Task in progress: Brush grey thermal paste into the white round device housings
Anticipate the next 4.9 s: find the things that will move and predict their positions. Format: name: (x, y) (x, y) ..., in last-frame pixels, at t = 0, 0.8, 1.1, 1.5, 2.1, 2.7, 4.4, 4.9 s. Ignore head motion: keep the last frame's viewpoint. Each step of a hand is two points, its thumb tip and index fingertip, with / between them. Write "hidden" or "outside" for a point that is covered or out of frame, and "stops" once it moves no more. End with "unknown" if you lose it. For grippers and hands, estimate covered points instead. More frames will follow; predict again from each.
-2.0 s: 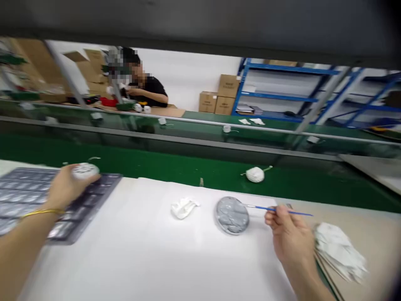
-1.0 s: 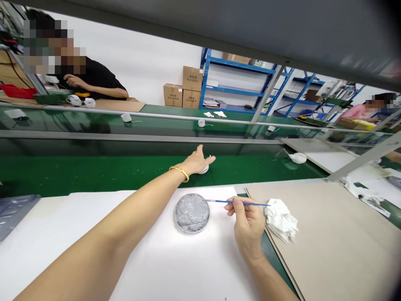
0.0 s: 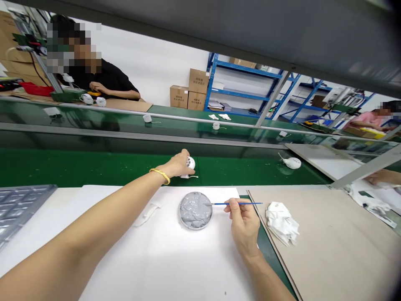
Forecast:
thin blue paintbrush: (233, 204) (232, 201) (232, 200) (216, 215) (207, 226) (207, 229) (234, 201) (232, 203)
white round device housing: (189, 166) (157, 248) (160, 245) (156, 247) (149, 250) (150, 250) hidden outside
left hand: (196, 173)/(190, 157) (167, 258)/(167, 224) (166, 257)/(167, 221) (168, 259)/(167, 227) (166, 263)/(167, 232) (165, 269)/(164, 232) unknown
right hand: (233, 201)/(230, 203) (234, 193)/(234, 200) (234, 192)/(234, 200) (222, 207)/(220, 213) (208, 223)/(205, 225) (210, 226)/(208, 226) (234, 197)/(233, 200) (231, 202)/(229, 203)

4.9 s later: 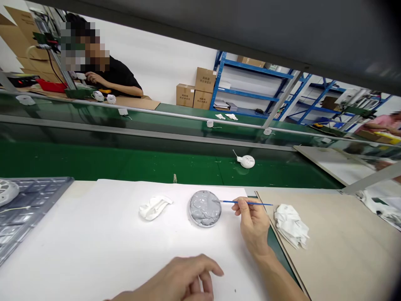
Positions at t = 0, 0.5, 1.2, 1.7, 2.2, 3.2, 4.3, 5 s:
thin blue paintbrush: (242, 202) (242, 202) (240, 201) (242, 198) (241, 198) (235, 196) (221, 221) (216, 224)
white round device housing: (247, 161) (247, 161) (247, 161) (247, 161) (236, 177) (180, 260) (166, 257) (157, 256)
right hand: (242, 201)/(239, 202) (242, 199)/(239, 202) (244, 194)/(242, 202) (245, 194)/(241, 199) (247, 194)/(242, 198) (238, 192)/(235, 194) (228, 215)/(225, 220) (226, 218)/(222, 221)

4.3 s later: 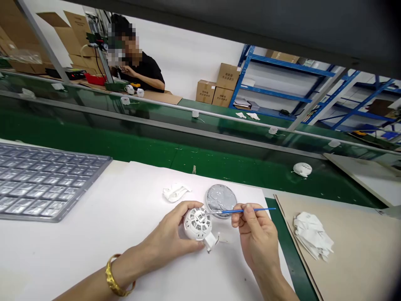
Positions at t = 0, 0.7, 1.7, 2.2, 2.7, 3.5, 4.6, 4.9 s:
thin blue paintbrush: (240, 211) (235, 213) (249, 202) (254, 198) (263, 200) (260, 200) (258, 196) (260, 197)
white round device housing: (198, 225) (193, 222) (125, 178) (103, 170) (73, 158) hidden hidden hidden
left hand: (204, 245)/(203, 208) (202, 245)/(202, 207) (143, 190)/(130, 165) unknown

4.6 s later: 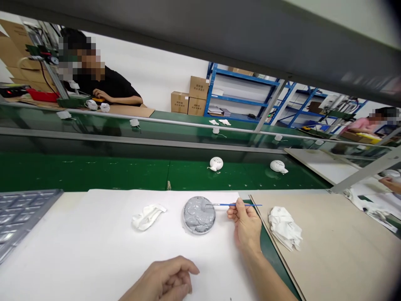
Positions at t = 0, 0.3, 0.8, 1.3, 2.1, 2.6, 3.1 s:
thin blue paintbrush: (234, 205) (235, 205) (235, 203) (233, 203) (230, 209) (218, 224) (221, 232)
white round device housing: (216, 164) (216, 164) (204, 167) (162, 165) (169, 249) (167, 250) (163, 246)
left hand: (189, 285)/(196, 279) (198, 181)/(214, 176) (206, 170)/(206, 165) (172, 172)/(163, 160) (181, 268)/(176, 229) (182, 265)/(177, 226) (179, 263)/(175, 226)
right hand: (239, 199)/(237, 207) (237, 200)/(235, 205) (237, 199)/(235, 203) (233, 199)/(231, 201) (231, 202)/(230, 208) (225, 217)/(221, 223) (224, 231)/(221, 230)

